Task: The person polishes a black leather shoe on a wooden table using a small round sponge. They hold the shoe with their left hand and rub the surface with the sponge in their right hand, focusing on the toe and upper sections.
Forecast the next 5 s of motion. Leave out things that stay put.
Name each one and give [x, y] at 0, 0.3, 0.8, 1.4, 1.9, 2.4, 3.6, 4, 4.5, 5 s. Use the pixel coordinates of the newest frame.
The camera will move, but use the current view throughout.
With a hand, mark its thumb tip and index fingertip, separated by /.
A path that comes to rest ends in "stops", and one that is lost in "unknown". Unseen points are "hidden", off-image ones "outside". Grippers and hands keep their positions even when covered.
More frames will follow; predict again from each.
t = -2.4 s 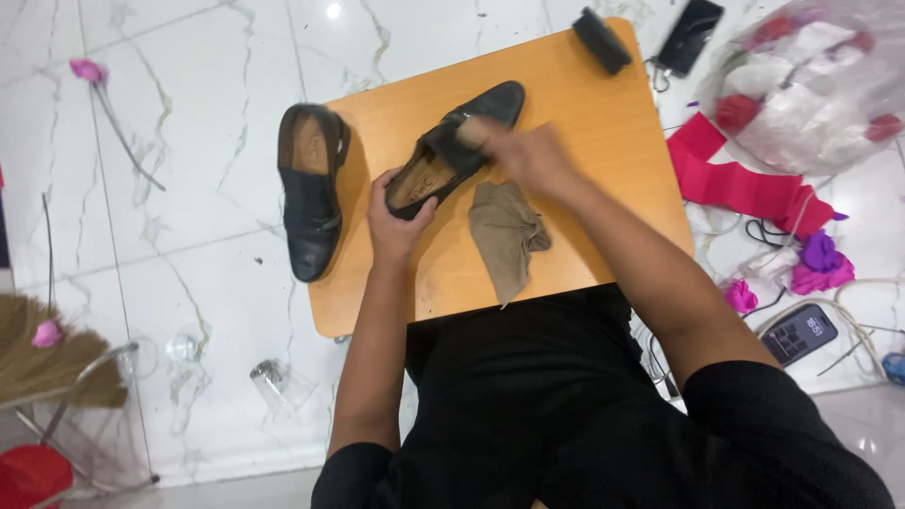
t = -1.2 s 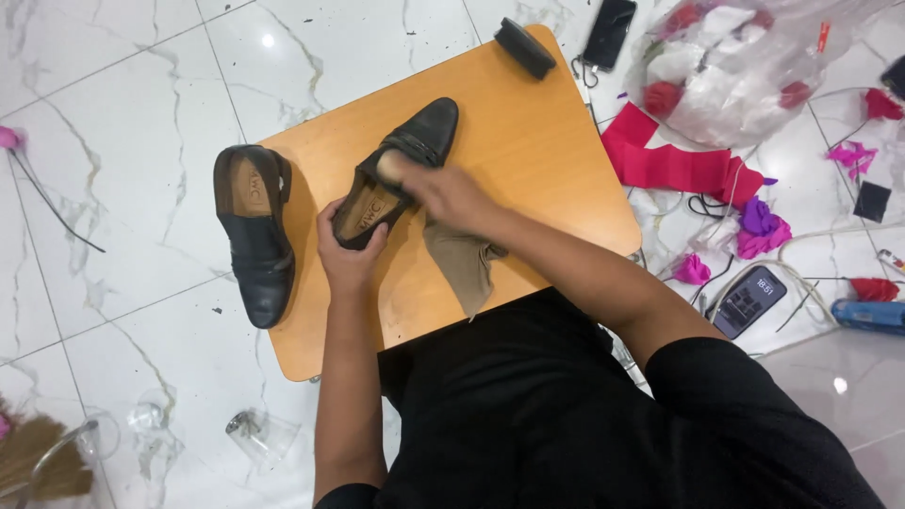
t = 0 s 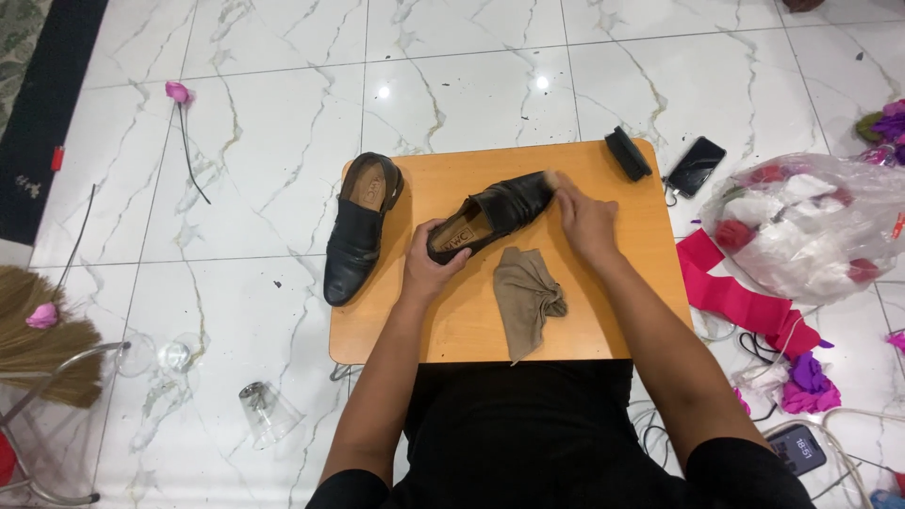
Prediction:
black leather shoe: [489, 216] [490, 218] [495, 220] [498, 199] [500, 200] [487, 203] [489, 190] stops
small tan polishing sponge: [552, 180] [544, 187] [514, 222] [532, 177] [495, 221] [528, 167] [489, 203] [502, 191] [517, 177] [500, 195]
left hand: [471, 250]/[445, 221] [469, 250]/[445, 223] [468, 254]/[438, 221] [502, 229]/[470, 198] [509, 247]/[468, 207] [496, 232]/[462, 195] [500, 229]/[464, 180] stops
right hand: [558, 194]/[550, 175] [548, 203]/[539, 186] [522, 246]/[514, 217] [538, 191]/[539, 177] [504, 231]/[505, 236] [538, 179]/[532, 165] [498, 213]/[484, 204] [504, 200]/[505, 198] [518, 197]/[521, 208] [513, 211]/[495, 199]

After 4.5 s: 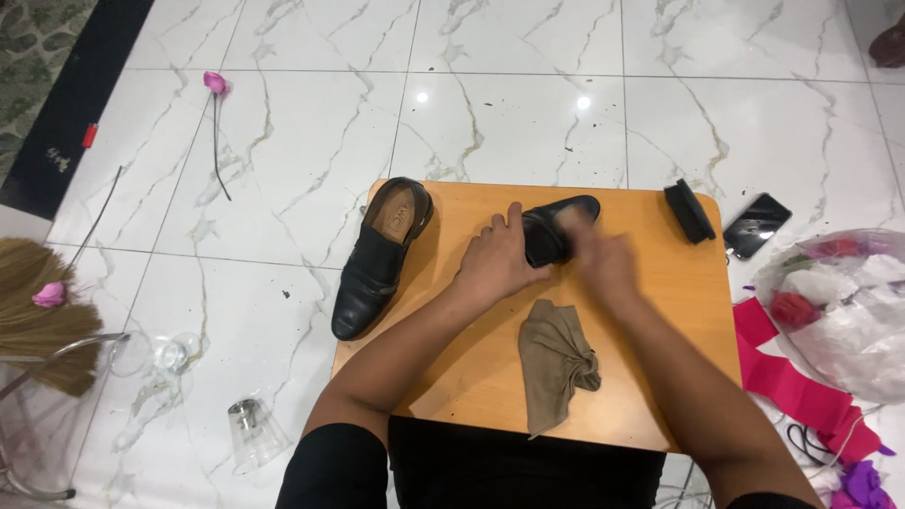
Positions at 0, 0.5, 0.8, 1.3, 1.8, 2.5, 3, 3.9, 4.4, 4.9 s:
black leather shoe: [539, 236] [537, 235] [538, 230] [542, 238] [535, 231] [451, 187] [546, 233] [546, 235] [547, 226] [546, 234]
small tan polishing sponge: [570, 218] [551, 237] [536, 251] [597, 204] [536, 245] [445, 177] [555, 231] [573, 214] [548, 240] [570, 222]
left hand: [550, 270]/[513, 209] [546, 274]/[511, 214] [545, 278]/[510, 214] [551, 272]/[513, 215] [545, 279]/[508, 215] [474, 214]/[410, 177] [557, 274]/[522, 209] [558, 268]/[519, 210] stops
right hand: [570, 240]/[570, 251] [563, 256]/[544, 240] [548, 265]/[529, 247] [603, 219]/[596, 200] [544, 262]/[530, 234] [452, 191]/[440, 170] [561, 250]/[552, 226] [583, 231]/[569, 210] [557, 256]/[542, 230] [574, 240]/[555, 218]

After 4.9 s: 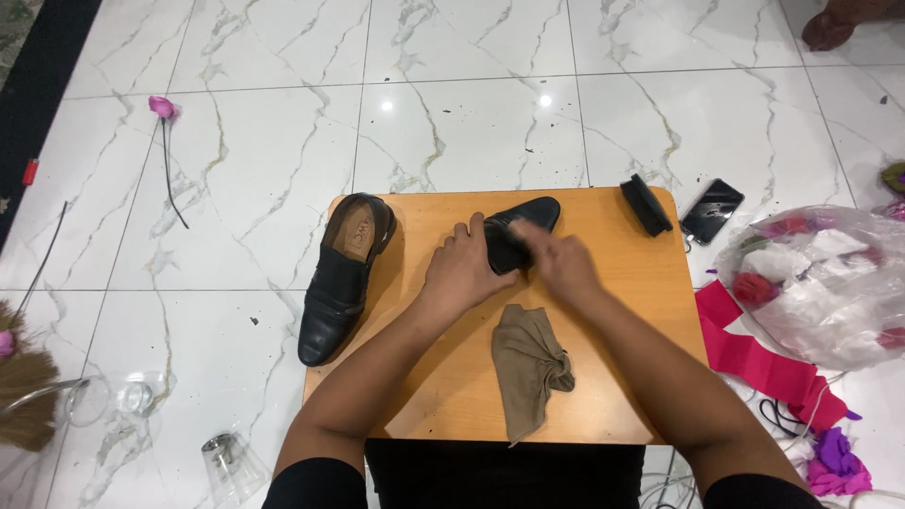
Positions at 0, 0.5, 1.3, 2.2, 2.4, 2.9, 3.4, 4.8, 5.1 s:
small tan polishing sponge: [520, 229] [507, 243] [530, 223] [509, 241] [534, 216] [525, 223] [524, 225] [509, 247] [504, 248]
right hand: [526, 246]/[506, 226] [512, 242]/[500, 270] [534, 231]/[524, 221] [523, 258]/[508, 233] [531, 237]/[536, 237] [531, 224]/[516, 219] [524, 225]/[515, 255] [522, 260]/[506, 243] [520, 247]/[507, 238]

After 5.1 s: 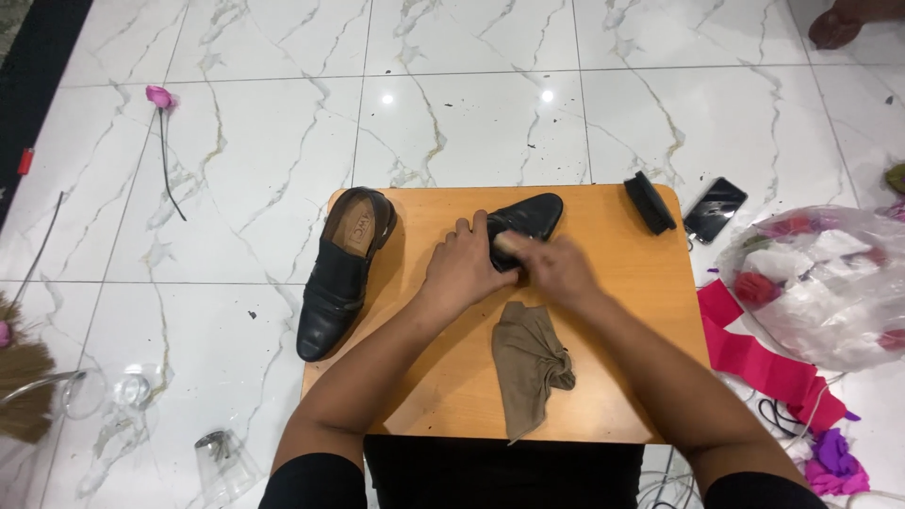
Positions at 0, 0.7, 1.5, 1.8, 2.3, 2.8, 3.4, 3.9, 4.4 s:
small tan polishing sponge: [508, 242] [517, 237] [531, 225] [527, 222] [525, 230] [511, 241] [531, 221] stops
right hand: [525, 241]/[511, 231] [522, 231]/[510, 237] [530, 221]/[530, 263] [534, 224]/[523, 221] [539, 238]/[516, 226] [518, 255]/[499, 237] [543, 235]/[527, 219] stops

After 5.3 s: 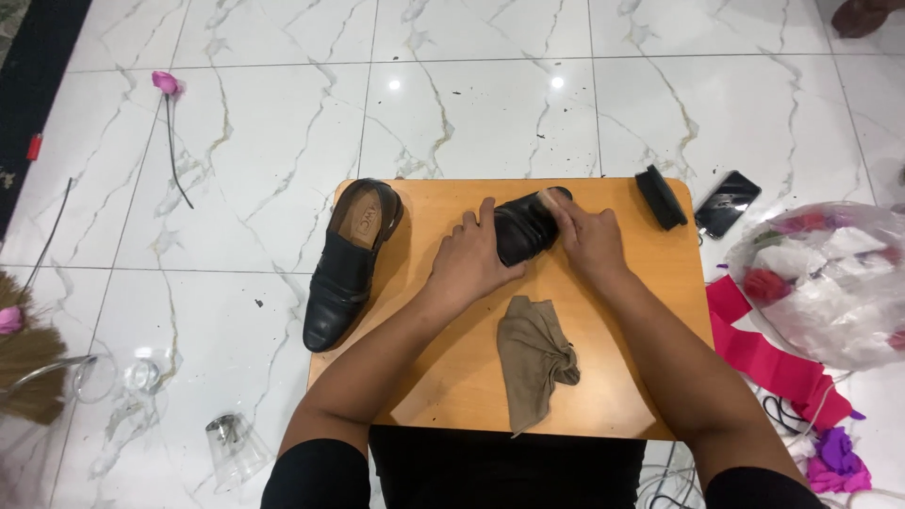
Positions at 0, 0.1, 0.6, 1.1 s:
small tan polishing sponge: [550, 199] [524, 227] [545, 206] [516, 233]
right hand: [553, 212]/[540, 192] [524, 227]/[524, 242] [555, 222]/[533, 200] [537, 247]/[516, 231]

